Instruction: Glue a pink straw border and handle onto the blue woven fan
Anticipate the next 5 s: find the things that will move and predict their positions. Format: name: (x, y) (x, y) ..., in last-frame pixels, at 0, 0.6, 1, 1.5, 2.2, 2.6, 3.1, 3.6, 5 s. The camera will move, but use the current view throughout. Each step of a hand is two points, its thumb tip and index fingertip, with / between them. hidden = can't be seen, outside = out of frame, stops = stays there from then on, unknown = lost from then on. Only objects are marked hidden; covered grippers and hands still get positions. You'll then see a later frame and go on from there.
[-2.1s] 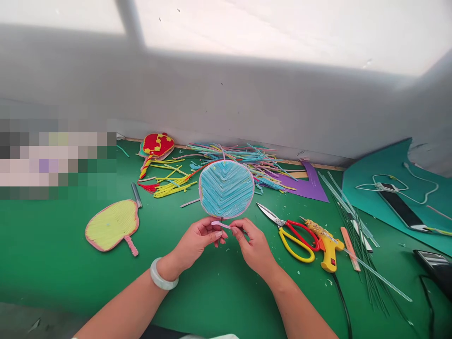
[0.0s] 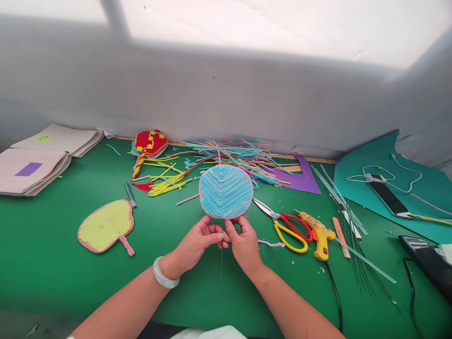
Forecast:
blue woven fan with wire stem: (226, 192) (217, 200) (208, 199) (209, 200) (209, 201) (207, 199) (196, 208) (191, 209) (186, 202)
pink pipe cleaner: (261, 242) (258, 242) (258, 242) (261, 242) (262, 243) (257, 243) (259, 254) (256, 279) (219, 235)
left hand: (227, 235)/(224, 222) (213, 214)/(218, 221) (218, 219)/(217, 219) (219, 221)/(215, 221) (218, 221)/(213, 224) (213, 218)/(209, 222) (209, 224)/(204, 225) (213, 227)/(209, 225) (221, 230)/(216, 224)
right hand: (226, 219)/(226, 223) (221, 223)/(220, 228) (221, 224)/(221, 230) (221, 224)/(221, 229) (222, 228)/(217, 230) (223, 225)/(218, 224) (220, 232)/(211, 228) (221, 233)/(218, 230) (224, 246)/(218, 243)

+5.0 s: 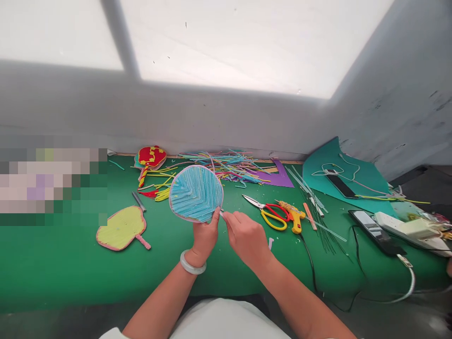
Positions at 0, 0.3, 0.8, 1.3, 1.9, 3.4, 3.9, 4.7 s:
pink pipe cleaner: (222, 214) (230, 207) (242, 258) (238, 282) (259, 254) (246, 279) (229, 220) (237, 286)
right hand: (227, 219)/(222, 221) (232, 207)/(229, 209) (224, 221)/(226, 226) (221, 229)/(220, 235) (233, 214)/(231, 218) (220, 223)/(221, 237) (236, 223)/(230, 228) (218, 232)/(217, 244)

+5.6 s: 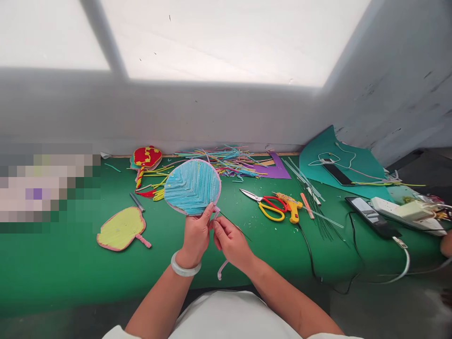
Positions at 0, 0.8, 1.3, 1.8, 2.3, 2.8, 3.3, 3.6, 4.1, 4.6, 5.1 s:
blue woven fan with wire stem: (193, 187) (197, 188) (201, 190) (204, 191) (210, 179) (213, 176) (205, 178) (209, 177) (209, 177) (197, 172) (235, 184)
pink pipe cleaner: (225, 265) (260, 249) (235, 252) (246, 223) (237, 206) (248, 210) (237, 207) (241, 211) (239, 212) (232, 198) (252, 232)
left hand: (213, 204)/(213, 204) (217, 209)/(214, 201) (218, 207)/(216, 209) (220, 208)/(218, 200) (221, 200)/(223, 199) (222, 205)/(220, 204) (216, 202)/(216, 203) (219, 202)/(219, 205) (217, 203)/(217, 206) (207, 198)/(208, 202) (230, 210)/(228, 217)
right hand: (212, 222)/(212, 234) (223, 212)/(223, 222) (223, 216)/(218, 221) (231, 218)/(228, 220) (223, 211)/(224, 218) (222, 207)/(222, 211) (217, 217)/(214, 217) (217, 216)/(216, 219) (216, 218)/(216, 221) (239, 202)/(233, 208) (250, 187)/(237, 185)

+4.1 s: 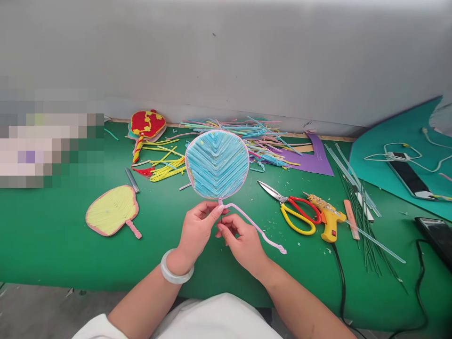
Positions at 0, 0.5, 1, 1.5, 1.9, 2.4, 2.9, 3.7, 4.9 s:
blue woven fan with wire stem: (218, 165) (200, 156) (255, 183) (259, 186) (258, 185) (254, 186) (246, 183) (241, 179) (238, 188)
pink pipe cleaner: (254, 225) (246, 203) (271, 268) (261, 255) (251, 250) (261, 257) (253, 257) (257, 250) (268, 258)
left hand: (223, 206)/(222, 208) (210, 198)/(210, 201) (241, 225)/(237, 229) (244, 223)/(238, 227) (241, 218)/(234, 222) (243, 222)/(240, 217) (233, 213)/(231, 210) (235, 215)/(231, 210) (236, 222)/(230, 216)
right hand: (220, 225)/(219, 228) (257, 212)/(246, 217) (281, 195)/(257, 183) (260, 199)/(256, 187) (256, 199)/(254, 187) (256, 196)/(252, 187) (250, 202)/(244, 187) (243, 205)/(241, 200) (326, 220)/(331, 225)

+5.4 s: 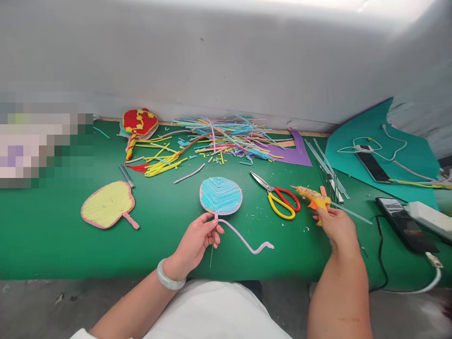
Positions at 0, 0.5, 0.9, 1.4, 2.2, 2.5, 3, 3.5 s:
blue woven fan with wire stem: (221, 196) (219, 195) (215, 190) (208, 186) stops
pink pipe cleaner: (244, 240) (244, 241) (236, 240) (228, 239) (225, 239) stops
yellow hot glue gun: (310, 201) (315, 207) (261, 218) (244, 229) (237, 230) stops

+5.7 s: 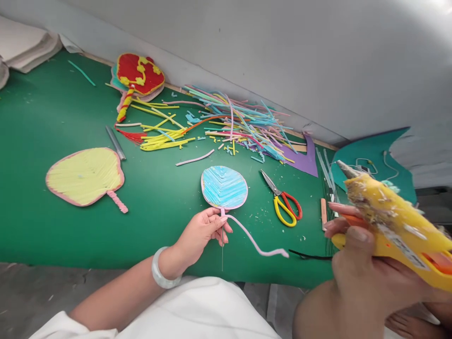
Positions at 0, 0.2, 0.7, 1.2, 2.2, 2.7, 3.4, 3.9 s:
blue woven fan with wire stem: (225, 187) (227, 187) (233, 191) (239, 185) (273, 166) stops
pink pipe cleaner: (254, 242) (257, 243) (265, 240) (273, 234) (299, 240) (291, 234) (287, 229) (285, 229)
yellow hot glue gun: (399, 226) (365, 205) (321, 200) (335, 202) stops
left hand: (232, 215)/(229, 216) (233, 217)/(231, 219) (245, 231)/(240, 229) (251, 230)/(244, 227) (272, 219)/(265, 225) (268, 213)/(259, 222) (269, 211)/(258, 220) (267, 210)/(256, 218)
right hand: (348, 222)/(348, 224) (344, 203)/(338, 205) (318, 196)/(309, 209) (324, 192)/(300, 202) (285, 180)/(263, 170) (283, 179)/(267, 166) (278, 180)/(262, 172) (280, 180)/(264, 173)

